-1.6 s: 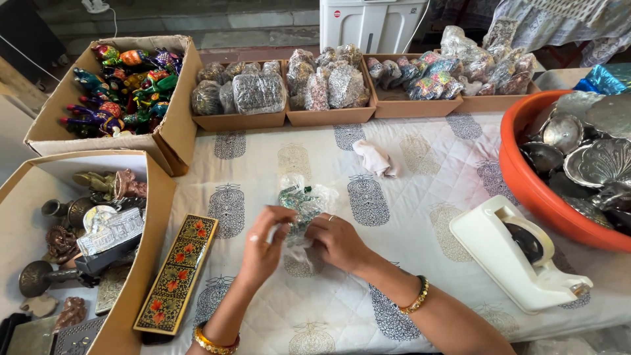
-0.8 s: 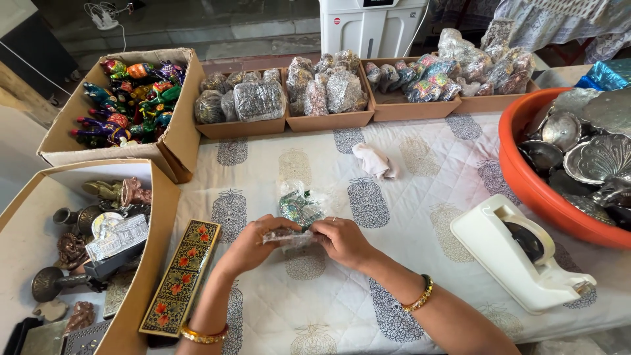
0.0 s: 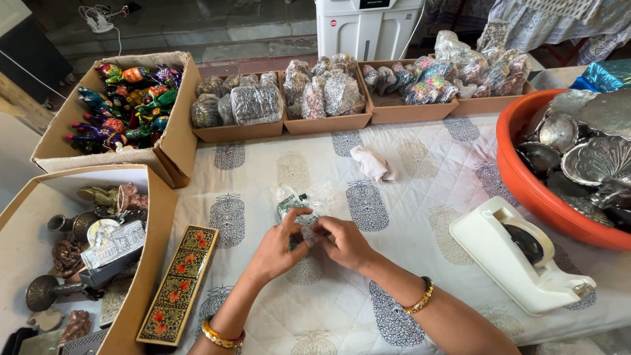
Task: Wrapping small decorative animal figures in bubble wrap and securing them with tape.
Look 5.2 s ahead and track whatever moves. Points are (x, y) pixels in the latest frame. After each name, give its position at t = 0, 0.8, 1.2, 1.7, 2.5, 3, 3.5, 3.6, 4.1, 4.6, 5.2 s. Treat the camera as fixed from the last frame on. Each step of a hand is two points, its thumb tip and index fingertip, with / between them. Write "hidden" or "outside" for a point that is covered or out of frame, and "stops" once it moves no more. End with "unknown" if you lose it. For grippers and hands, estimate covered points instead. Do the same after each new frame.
left hand: (304, 244)/(307, 212) (306, 240)/(309, 215) (316, 243)/(309, 222) (314, 238)/(308, 224) (316, 240)/(314, 234) (311, 239)/(323, 223) (312, 243)/(325, 228) (315, 246)/(326, 228) (318, 242)/(326, 230) (319, 240)/(317, 227) (314, 243)/(318, 236)
right hand: (322, 239)/(316, 228) (326, 237)/(319, 234) (326, 231)/(323, 227) (334, 233)/(331, 221) (339, 229)/(333, 212) (340, 225)/(333, 214) (342, 221)/(338, 223) (340, 221)/(336, 222) (339, 223)/(333, 217) (337, 229)/(332, 225) (330, 231)/(325, 225)

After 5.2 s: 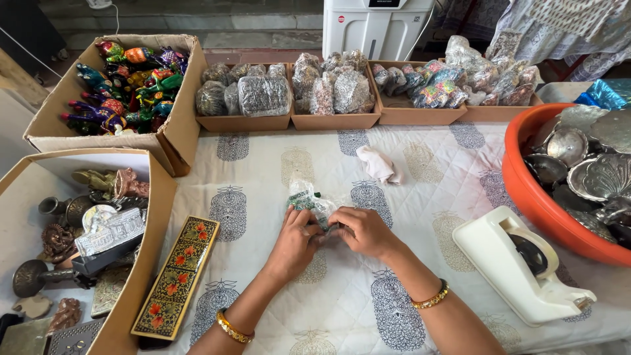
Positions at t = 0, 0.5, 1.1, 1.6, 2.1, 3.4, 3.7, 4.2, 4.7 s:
green animal figure in clear bubble wrap: (313, 208) (313, 209) (311, 209) (312, 209) (314, 207) (317, 216) stops
left hand: (319, 240)/(323, 233) (320, 249)/(310, 228) (315, 240)/(314, 237) (318, 235)/(316, 226) (317, 237)/(316, 231) (316, 234)/(318, 219) stops
right hand: (336, 229)/(332, 223) (330, 228)/(332, 228) (331, 228)/(329, 222) (326, 230)/(329, 226) (331, 230)/(330, 227) (382, 193)/(382, 192) (550, 231)/(544, 220) (581, 289)/(581, 286) (592, 281)/(590, 286)

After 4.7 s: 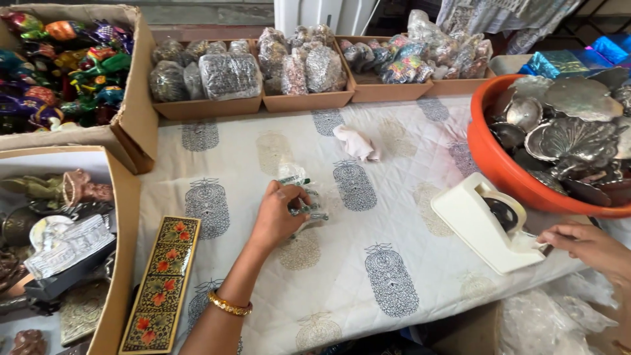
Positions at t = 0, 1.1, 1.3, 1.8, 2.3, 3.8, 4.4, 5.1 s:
small strip of clear tape: hidden (558, 261) (586, 251) hidden hidden hidden hidden hidden
left hand: (307, 217)/(307, 203) (308, 218)/(311, 200) (306, 217)/(310, 197) (309, 218)/(309, 193) (309, 218)/(308, 193) (305, 219)/(306, 190) (307, 218)/(309, 198) (288, 199)/(293, 183)
right hand: (544, 237)/(541, 242) (547, 272)/(556, 255) (568, 261)/(574, 258) (318, 222)/(314, 208) (316, 216)/(313, 209) (312, 195)/(319, 182) (322, 209)/(329, 208) (301, 192)/(309, 172)

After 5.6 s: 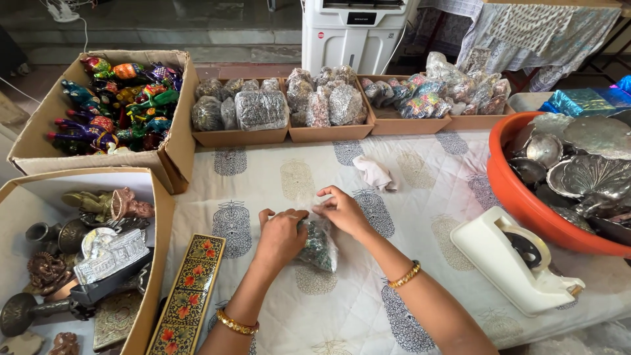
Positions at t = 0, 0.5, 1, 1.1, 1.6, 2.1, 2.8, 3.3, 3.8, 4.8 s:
green animal figure in clear bubble wrap: (317, 244) (320, 246) (319, 247) (318, 248) (318, 247) (306, 245) stops
left hand: (303, 225)/(306, 214) (306, 228)/(308, 217) (308, 227)/(302, 212) (306, 226)/(296, 202) (303, 224)/(303, 216) (286, 218)/(283, 195) (289, 212)/(288, 209) (294, 216)/(292, 214) (288, 226)/(288, 207) (281, 222)/(287, 209)
right hand: (315, 211)/(319, 195) (312, 207)/(313, 194) (313, 212)/(305, 199) (310, 215)/(303, 201) (311, 229)/(307, 208) (314, 225)/(306, 220) (308, 226)/(299, 227) (298, 224)/(301, 214) (299, 222)/(297, 217) (295, 223)/(293, 208)

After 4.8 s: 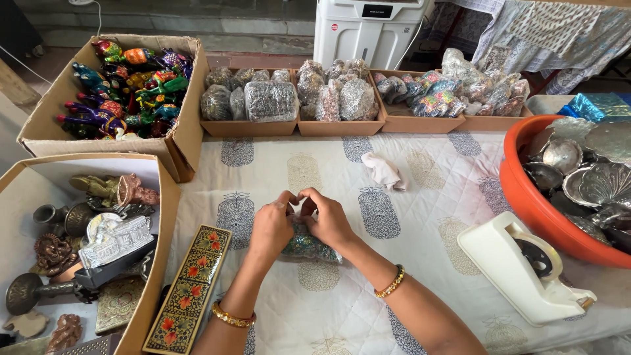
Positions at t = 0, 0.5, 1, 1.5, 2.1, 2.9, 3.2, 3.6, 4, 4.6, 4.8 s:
left hand: (287, 216)/(294, 204) (292, 219)/(293, 191) (283, 219)/(286, 216) (284, 222)/(288, 219) (297, 222)/(287, 219) (299, 216)/(289, 222) (299, 216)/(290, 220) (299, 216)/(289, 219) (300, 218)/(289, 218) (314, 206)/(312, 208) (312, 207)/(309, 211)
right hand: (301, 219)/(300, 203) (307, 216)/(304, 213) (308, 220)/(304, 215) (320, 209)/(311, 202) (321, 207)/(314, 201) (319, 204)/(321, 203) (317, 202)/(320, 204) (317, 203)/(317, 206) (314, 218)/(316, 204) (321, 201)/(318, 200) (324, 197)/(324, 199)

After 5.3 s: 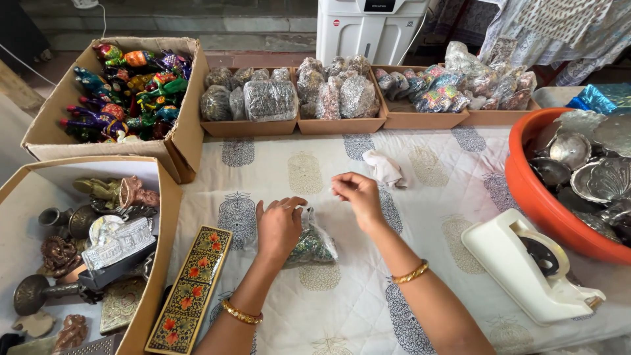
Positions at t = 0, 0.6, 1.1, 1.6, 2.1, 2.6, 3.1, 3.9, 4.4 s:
small strip of clear tape: (333, 190) (296, 206) (290, 206) (285, 203) (284, 205) (283, 206) (286, 209) (269, 199) (282, 205)
left hand: (299, 209)/(303, 203) (295, 214)/(297, 214) (298, 210)/(300, 208) (300, 208)/(300, 208) (300, 216)/(303, 198) (297, 215)/(300, 195) (304, 218)/(304, 189) (290, 207)/(292, 187) (298, 230)/(298, 207)
right hand: (336, 184)/(334, 182) (302, 213)/(293, 205) (320, 197)/(313, 187) (311, 209)/(307, 207) (312, 214)/(309, 210) (319, 218)/(311, 216) (313, 217)/(305, 206) (313, 222)/(309, 217) (312, 220)/(304, 213)

